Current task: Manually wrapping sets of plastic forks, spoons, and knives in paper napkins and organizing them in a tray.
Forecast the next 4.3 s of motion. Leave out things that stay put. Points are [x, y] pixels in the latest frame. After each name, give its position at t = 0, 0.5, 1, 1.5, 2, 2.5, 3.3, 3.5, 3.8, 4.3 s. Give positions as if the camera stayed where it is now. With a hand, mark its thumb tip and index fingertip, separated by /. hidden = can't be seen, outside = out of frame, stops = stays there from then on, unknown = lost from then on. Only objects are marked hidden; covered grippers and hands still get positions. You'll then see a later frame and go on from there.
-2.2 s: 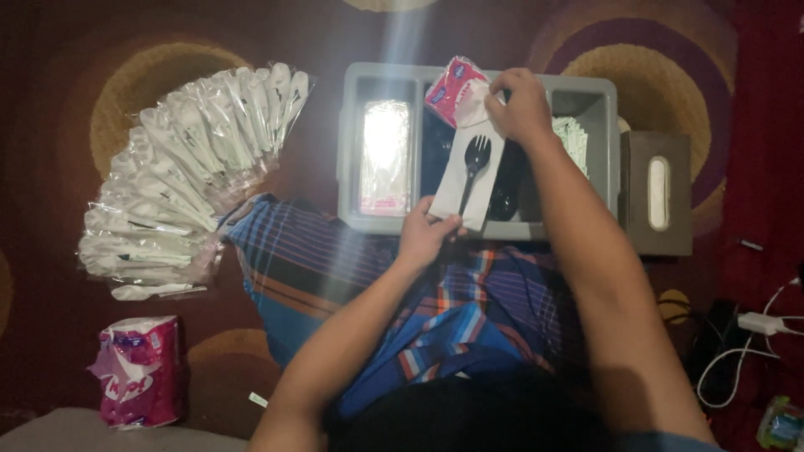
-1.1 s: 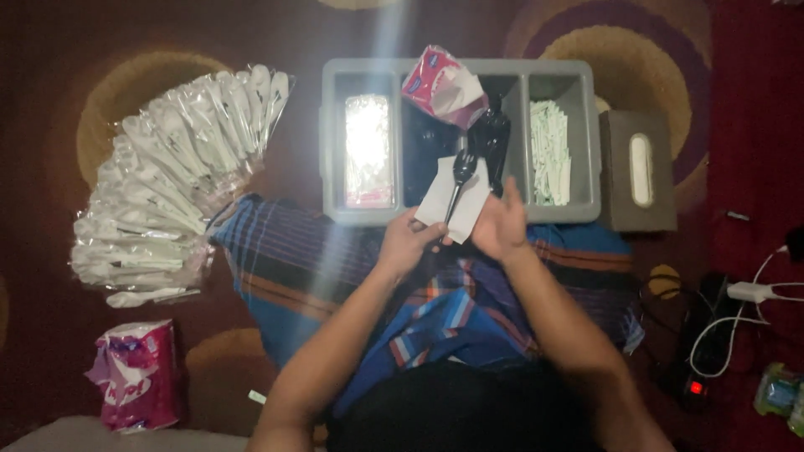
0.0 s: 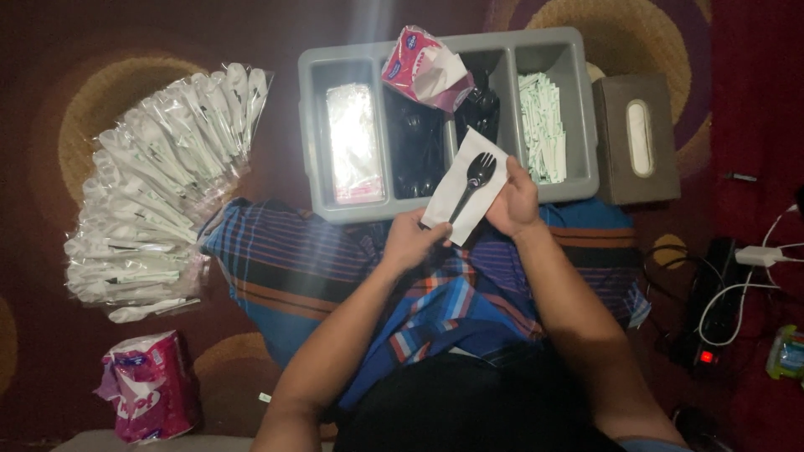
white paper napkin: [467, 187] [474, 185] [463, 190] [458, 178] [456, 176] [457, 177] [457, 179] [459, 178] [456, 186] [434, 201]
black plastic cutlery set: [470, 188] [470, 194] [463, 196] [456, 184] [454, 182] [455, 184] [455, 185] [457, 184] [456, 190] [436, 210]
left hand: [449, 227]/[442, 219] [449, 230]/[444, 224] [453, 228]/[447, 219] [453, 218]/[445, 214] [455, 217]/[446, 213] [457, 223]/[443, 217] [452, 222]/[441, 217] [454, 222]/[441, 215] [439, 217]/[426, 197] [415, 186]/[406, 176]
right hand: [511, 160]/[482, 149] [499, 166]/[493, 147] [478, 184]/[471, 168] [458, 203]/[460, 166] [448, 201]/[456, 157] [451, 202]/[460, 157] [452, 199]/[461, 159] [450, 199]/[459, 159] [448, 208]/[457, 170] [434, 232]/[429, 196]

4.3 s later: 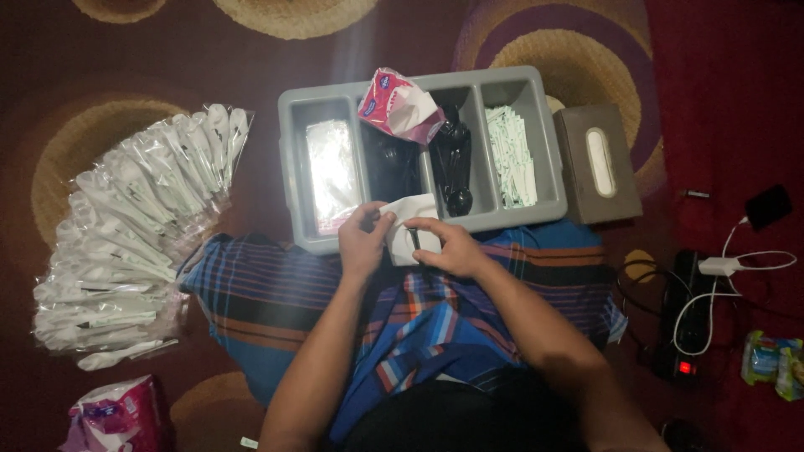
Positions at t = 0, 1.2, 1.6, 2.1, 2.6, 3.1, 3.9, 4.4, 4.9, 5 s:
left hand: [394, 215]/[385, 205] [401, 227]/[407, 216] [404, 229]/[407, 218] [410, 229]/[401, 219] [411, 223]/[402, 214] [404, 222]/[400, 211] [400, 221]/[396, 209] [402, 219]/[398, 208] [408, 226]/[405, 213] [411, 228]/[408, 214]
right hand: [414, 257]/[407, 224] [415, 260]/[407, 230] [414, 262]/[405, 236] [417, 263]/[406, 241] [414, 261]/[404, 220] [415, 259]/[406, 212] [417, 257]/[436, 186] [415, 261]/[421, 200] [431, 225]/[425, 208] [427, 223]/[422, 205]

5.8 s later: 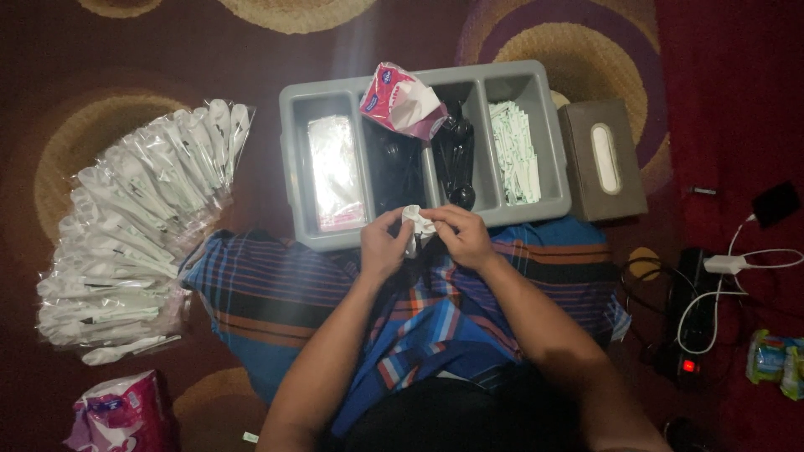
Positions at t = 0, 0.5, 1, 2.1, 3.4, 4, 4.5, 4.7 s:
white paper napkin: [417, 229] [415, 231] [417, 232] [421, 233] [421, 231] [421, 231] [401, 219] [397, 217]
black plastic cutlery set: [418, 245] [418, 248] [417, 250] [420, 249] [419, 248] [416, 248] [402, 231] [394, 227]
left hand: [411, 223]/[410, 211] [412, 226]/[412, 213] [416, 226]/[416, 214] [417, 227]/[419, 214] [416, 222]/[417, 213] [421, 226]/[419, 214] [393, 209]/[385, 200] [383, 200]/[374, 194]
right hand: [435, 222]/[421, 215] [426, 230]/[420, 220] [424, 230]/[420, 221] [426, 228]/[432, 206] [428, 230]/[428, 210] [426, 235]/[429, 211] [428, 239]/[422, 216] [424, 245]/[418, 225]

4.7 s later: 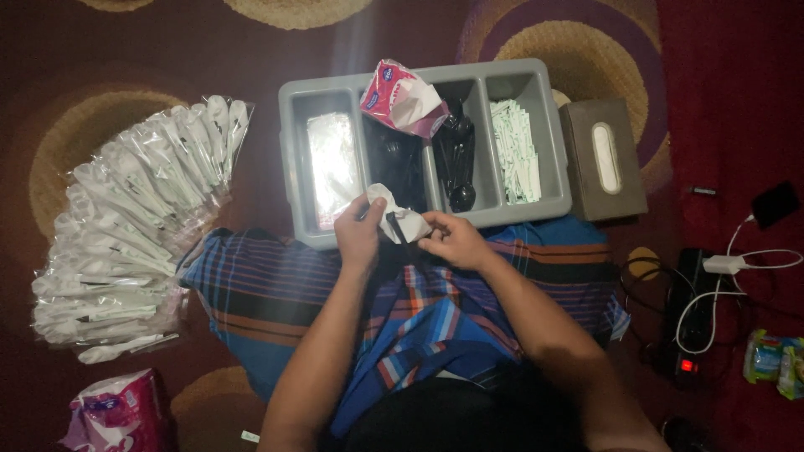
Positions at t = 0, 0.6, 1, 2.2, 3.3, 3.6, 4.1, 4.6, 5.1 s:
black plastic cutlery set: [394, 226] [383, 220] [386, 221] [384, 212] [383, 219] stops
left hand: [383, 199]/[374, 193] [367, 194]/[357, 187] [371, 195]/[363, 188] [361, 188]/[354, 184] stops
right hand: [424, 244]/[419, 224] [424, 243]/[424, 234] [420, 239]/[419, 208] [420, 232]/[418, 213] [413, 246]/[410, 241] [416, 250]/[410, 247] [419, 248]/[412, 221] [416, 246]/[414, 239] [413, 251]/[412, 245]

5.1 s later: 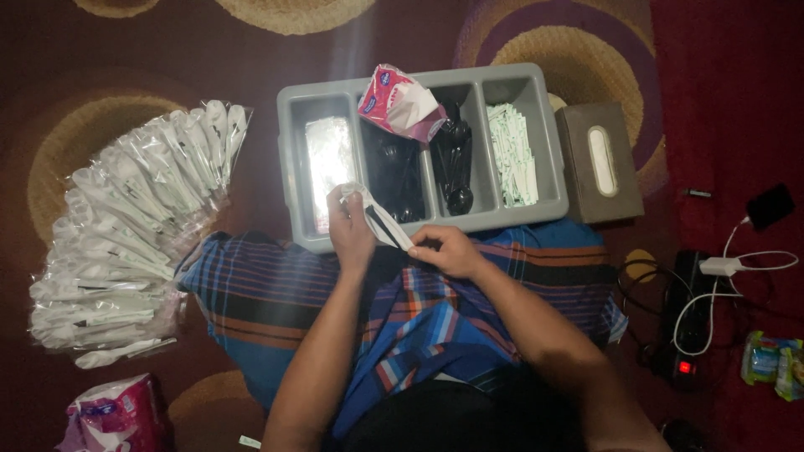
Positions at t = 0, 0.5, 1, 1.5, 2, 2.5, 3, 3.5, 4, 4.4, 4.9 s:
left hand: [357, 194]/[349, 186] [357, 194]/[350, 187] [361, 195]/[353, 187] [368, 197]/[362, 188] stops

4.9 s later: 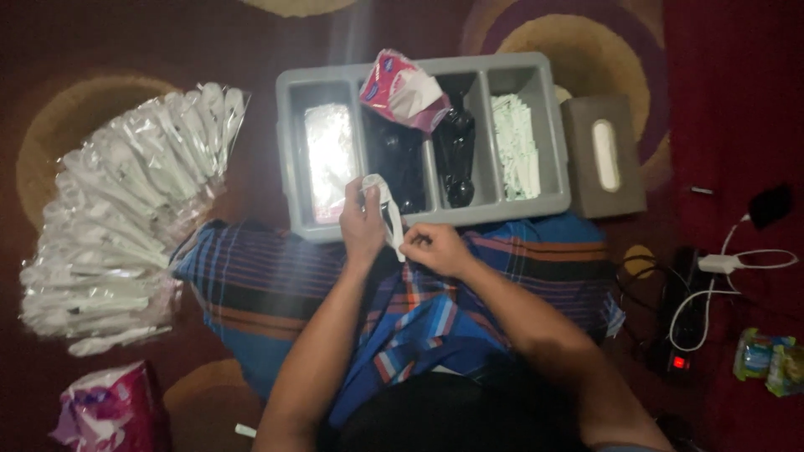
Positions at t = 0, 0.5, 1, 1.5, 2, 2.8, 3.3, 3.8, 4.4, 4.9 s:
white paper napkin: [388, 215] [387, 216] [396, 218] [401, 214] [431, 187] [440, 181] stops
black plastic cutlery set: [387, 217] [386, 218] [394, 224] [401, 219] [429, 195] [438, 190] stops
left hand: [375, 190]/[368, 180] [375, 190]/[368, 181] [387, 195]/[386, 183] [392, 197]/[387, 179] [411, 218]/[410, 204] [414, 222]/[416, 212] [419, 226]/[421, 219] [419, 227]/[418, 224] [423, 231]/[424, 227] [428, 229]/[423, 222]
right hand: [405, 251]/[407, 247] [402, 251]/[406, 232] [401, 257]/[396, 203] [406, 251]/[404, 197] [421, 228]/[441, 172] [424, 222]/[451, 167] [426, 221]/[453, 167] [426, 225]/[450, 168] [430, 215]/[451, 169] [429, 215]/[451, 169]

